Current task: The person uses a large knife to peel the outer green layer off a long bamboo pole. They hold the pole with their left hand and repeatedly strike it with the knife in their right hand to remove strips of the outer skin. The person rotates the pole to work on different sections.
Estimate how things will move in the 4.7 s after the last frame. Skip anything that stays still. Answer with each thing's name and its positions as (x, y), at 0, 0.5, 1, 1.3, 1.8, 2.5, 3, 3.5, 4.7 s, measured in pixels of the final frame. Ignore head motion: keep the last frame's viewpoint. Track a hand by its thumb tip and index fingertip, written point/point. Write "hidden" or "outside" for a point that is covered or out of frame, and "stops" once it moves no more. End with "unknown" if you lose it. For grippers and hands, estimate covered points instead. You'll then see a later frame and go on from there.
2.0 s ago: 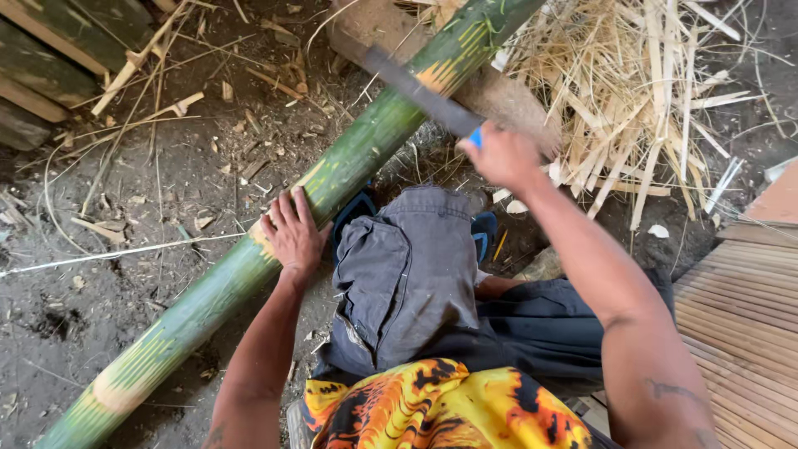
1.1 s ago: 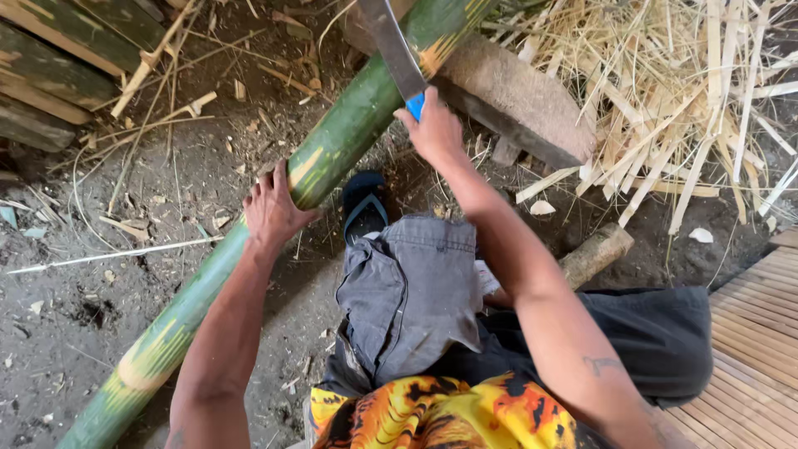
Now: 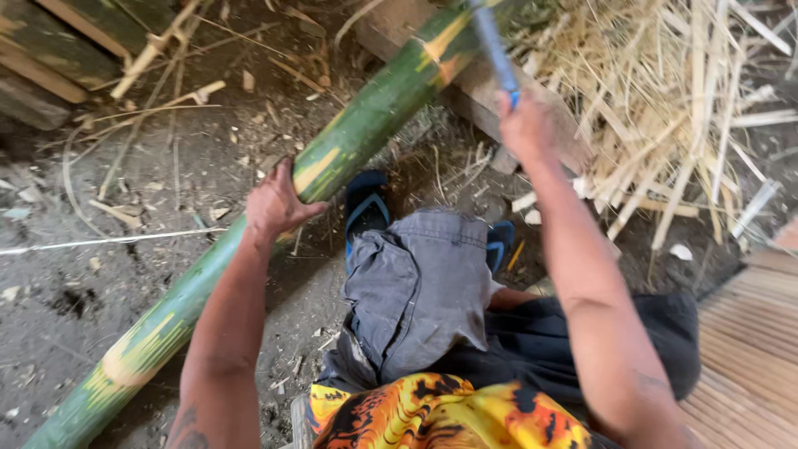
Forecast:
green bamboo pole: (282, 202) (285, 197) (283, 196) (291, 204) (291, 209) (296, 212) stops
large knife with blue handle: (497, 56) (494, 56) (518, 51) (488, 65) (517, 53) (430, 113) (451, 119) (406, 168) (462, 88)
left hand: (325, 207)/(287, 155) (319, 203)/(287, 153) (318, 204)/(288, 155) (325, 215)/(294, 159) (332, 212)/(298, 161) (336, 217)/(300, 166) (340, 217)/(301, 169) (339, 219)/(301, 172) (341, 221)/(309, 181)
right hand: (500, 93)/(514, 104) (490, 91)/(508, 101) (516, 93)/(519, 112) (502, 119)/(519, 125) (510, 102)/(522, 119) (456, 154)/(482, 149) (487, 156)/(514, 149) (456, 192)/(475, 173) (481, 128)/(507, 135)

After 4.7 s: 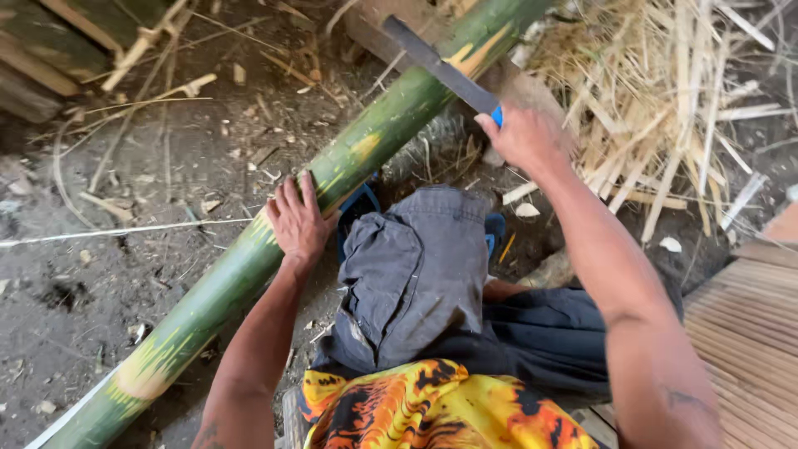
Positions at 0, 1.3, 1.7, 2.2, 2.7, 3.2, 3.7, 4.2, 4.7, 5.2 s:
green bamboo pole: (297, 203) (278, 196) (276, 201) (274, 198) (273, 195) (285, 203) (294, 204) (294, 209) stops
large knife with blue handle: (455, 80) (381, 143) (370, 128) (411, 111) (397, 143) (387, 114) (401, 133) (390, 140) (385, 130) (406, 112)
left hand: (335, 214)/(303, 172) (318, 203)/(276, 152) (318, 201)/(278, 153) (316, 197)/(274, 153) (314, 195)/(276, 148) (329, 210)/(285, 160) (333, 212)/(291, 164) (337, 217)/(292, 173) (336, 218)/(296, 176) (343, 221)/(308, 182)
right hand: (474, 119)/(498, 127) (425, 170)/(445, 157) (411, 165)/(437, 153) (452, 146)/(477, 136) (442, 159)/(465, 148) (418, 158)/(444, 153) (446, 159)/(470, 148) (439, 171)/(461, 163) (424, 167)/(449, 157) (441, 150)/(468, 146)

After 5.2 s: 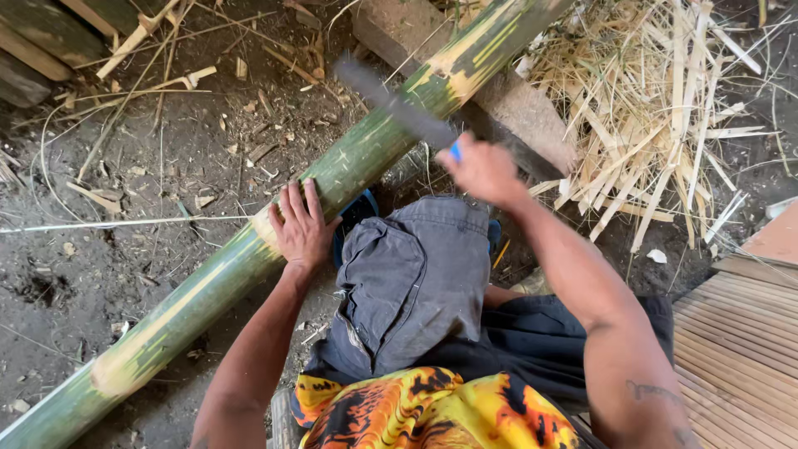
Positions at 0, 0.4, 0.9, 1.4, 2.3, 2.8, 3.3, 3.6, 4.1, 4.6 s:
green bamboo pole: (297, 210) (297, 211) (288, 195) (289, 157) (318, 194) (320, 167) (318, 164) (312, 166) (316, 162) (321, 150)
large knife with blue handle: (409, 115) (451, 103) (514, 69) (463, 77) (492, 83) (464, 74) (400, 107) (460, 56) (418, 126) (589, 37)
left hand: (340, 221)/(307, 180) (340, 220)/(309, 180) (361, 191)/(339, 125) (365, 149)/(345, 72) (278, 253)/(267, 190) (357, 178)/(328, 114) (358, 174)/(329, 114) (360, 171)/(327, 113) (363, 169)/(332, 110) (362, 171)/(334, 111)
right hand: (442, 155)/(469, 152) (479, 146)/(505, 146) (522, 126)/(547, 126) (479, 128)/(504, 123) (484, 149)/(513, 143) (468, 138)/(492, 130) (445, 145)/(468, 142) (472, 112)/(494, 111) (460, 149)/(489, 145) (580, 82)/(590, 99)

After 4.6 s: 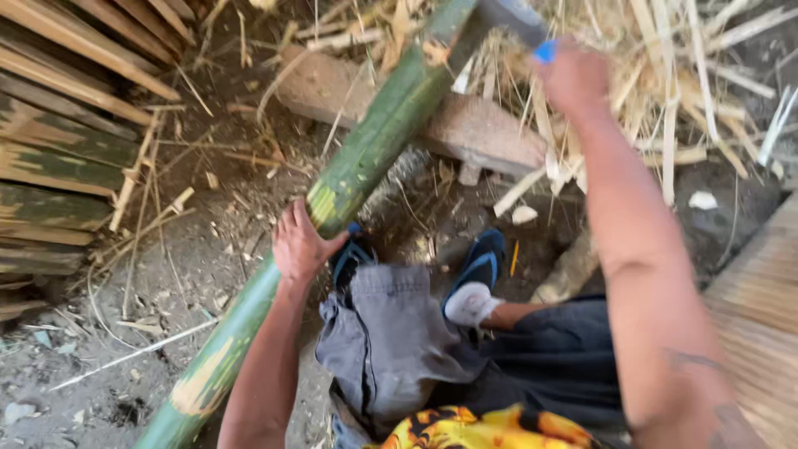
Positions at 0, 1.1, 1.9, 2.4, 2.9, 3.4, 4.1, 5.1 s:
green bamboo pole: (307, 234) (318, 230) (308, 243) (319, 233) (322, 238) (321, 239) (329, 237) (330, 241)
large knife with blue handle: (519, 20) (470, 76) (516, 75) (400, 184) (424, 141) (460, 99) (542, 80) (471, 99)
right hand: (529, 67)/(550, 75) (485, 122)/(515, 113) (535, 129)/(557, 122) (449, 200)/(473, 185) (460, 181)/(482, 169) (488, 142)/(501, 144) (537, 108)/(550, 123) (490, 140)/(518, 139)

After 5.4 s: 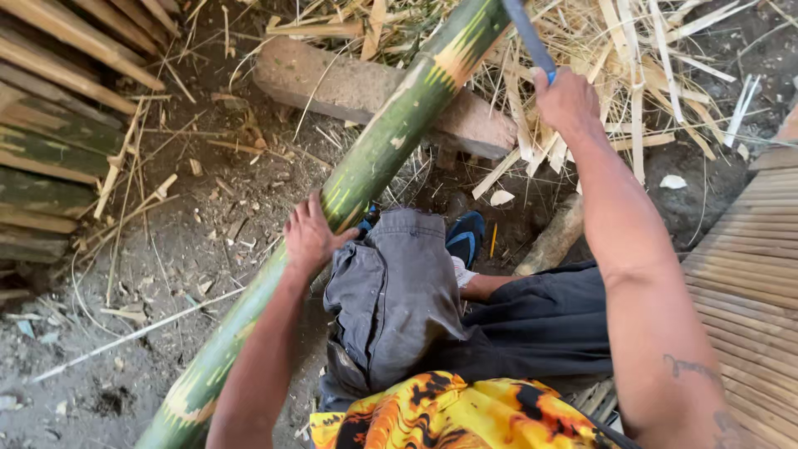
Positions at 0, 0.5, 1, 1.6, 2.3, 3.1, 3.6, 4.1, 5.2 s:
green bamboo pole: (322, 224) (314, 222) (314, 223) (306, 225) (304, 227) (320, 230) (326, 228) (322, 231) (313, 247)
large knife with blue handle: (531, 40) (452, 85) (536, 30) (425, 71) (448, 66) (486, 59) (513, 27) (450, 68) (475, 51)
left hand: (353, 234)/(309, 189) (339, 235)/(295, 189) (346, 226)/(295, 186) (335, 224)/(290, 187) (336, 224)/(288, 186) (355, 238)/(304, 199) (356, 239)/(309, 204) (360, 246)/(313, 204) (338, 249)/(298, 206)
right hand: (537, 72)/(554, 89) (481, 131)/(503, 118) (530, 47)/(528, 73) (459, 116)/(482, 112) (472, 100)/(489, 106) (505, 99)/(519, 106) (524, 57)/(532, 82) (489, 109)/(516, 104) (494, 90)/(500, 90)

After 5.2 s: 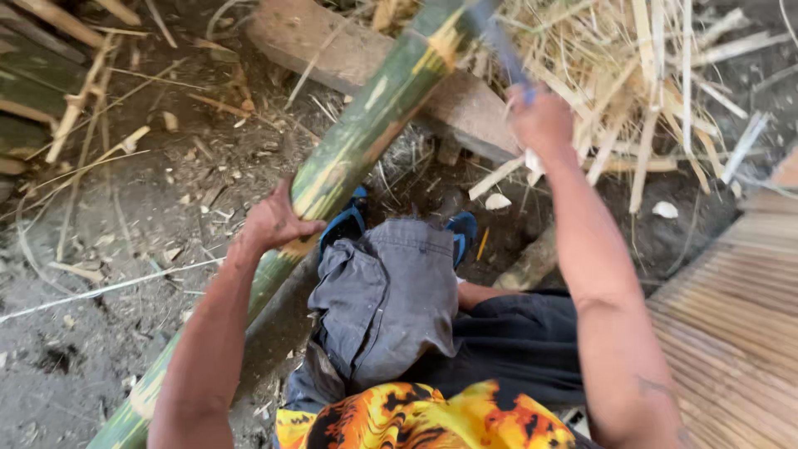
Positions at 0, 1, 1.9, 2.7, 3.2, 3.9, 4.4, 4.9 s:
green bamboo pole: (299, 217) (306, 213) (308, 211) (299, 217) (302, 221) (304, 226) (312, 221) (310, 231)
large knife with blue handle: (504, 50) (435, 114) (451, 82) (427, 105) (575, 36) (542, 39) (452, 88) (516, 60)
left hand: (326, 224)/(290, 171) (337, 225)/(296, 169) (330, 222)/(289, 170) (334, 223)/(292, 174) (335, 231)/(294, 180) (339, 232)/(297, 190) (334, 226)/(305, 194) (342, 227)/(307, 178)
right hand: (514, 95)/(519, 96) (468, 146)/(492, 141) (475, 129)/(493, 132) (459, 154)/(482, 144) (566, 53)/(564, 85) (544, 70)/(557, 88) (481, 135)/(508, 129) (527, 111)/(546, 119)

